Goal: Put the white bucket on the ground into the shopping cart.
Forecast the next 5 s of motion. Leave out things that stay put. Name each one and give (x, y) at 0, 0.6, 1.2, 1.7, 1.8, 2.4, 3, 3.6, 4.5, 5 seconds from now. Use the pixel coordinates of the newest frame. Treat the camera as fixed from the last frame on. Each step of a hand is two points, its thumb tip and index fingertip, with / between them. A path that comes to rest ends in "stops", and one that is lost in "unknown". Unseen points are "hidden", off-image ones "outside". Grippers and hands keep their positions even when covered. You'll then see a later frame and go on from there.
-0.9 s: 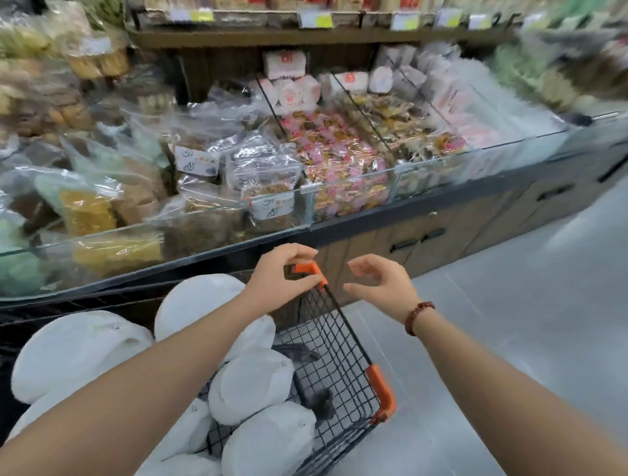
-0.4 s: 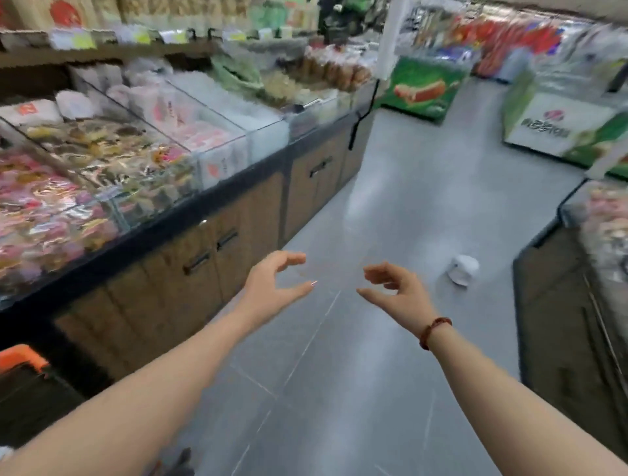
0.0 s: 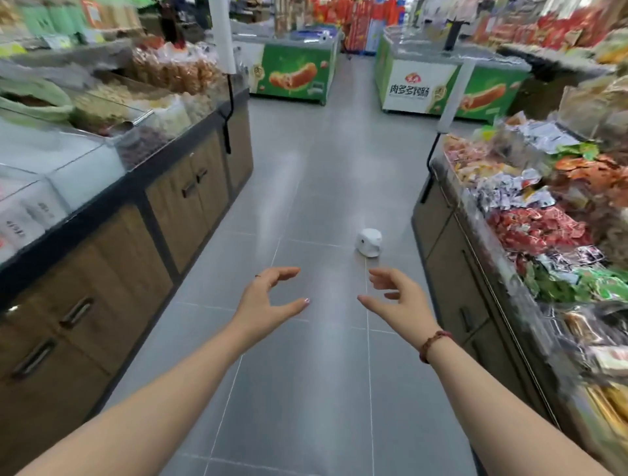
white plastic detergent bucket: (369, 242) (369, 242) (369, 242) (369, 242) (369, 242) (369, 242) (371, 243) (373, 215) (386, 57) (367, 35)
left hand: (307, 302)/(300, 274) (378, 202)/(372, 188) (394, 176)/(386, 170) (379, 182)/(373, 178) (376, 184)/(370, 180) (366, 232)/(370, 221) (366, 241)/(375, 231) (372, 213)/(370, 205) (391, 52)/(385, 35) (380, 28)/(360, 1)
right hand: (358, 297)/(366, 274) (410, 214)/(418, 200) (418, 182)/(422, 178) (401, 188)/(405, 186) (398, 192)/(403, 190) (375, 231)/(385, 226) (368, 242)/(379, 232) (378, 212)/(375, 202) (396, 57)/(386, 33) (383, 29)/(362, 4)

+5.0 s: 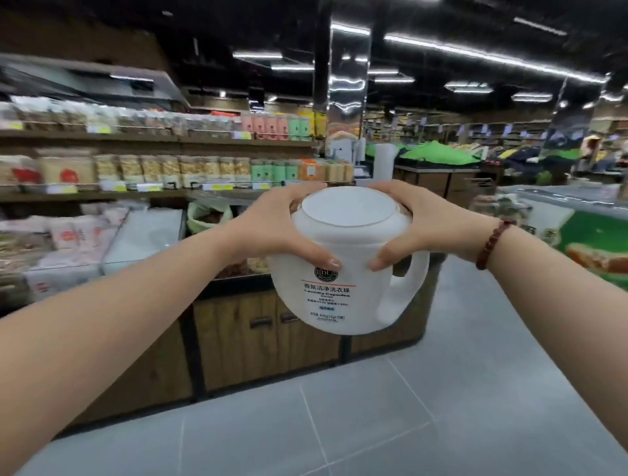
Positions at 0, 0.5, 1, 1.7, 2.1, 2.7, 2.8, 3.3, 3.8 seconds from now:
white plastic detergent bucket: (347, 263) outside outside outside outside outside outside outside outside
left hand: (337, 264)/(340, 191) outside outside outside outside outside outside outside outside
right hand: (369, 268)/(355, 196) outside outside outside outside outside outside outside outside

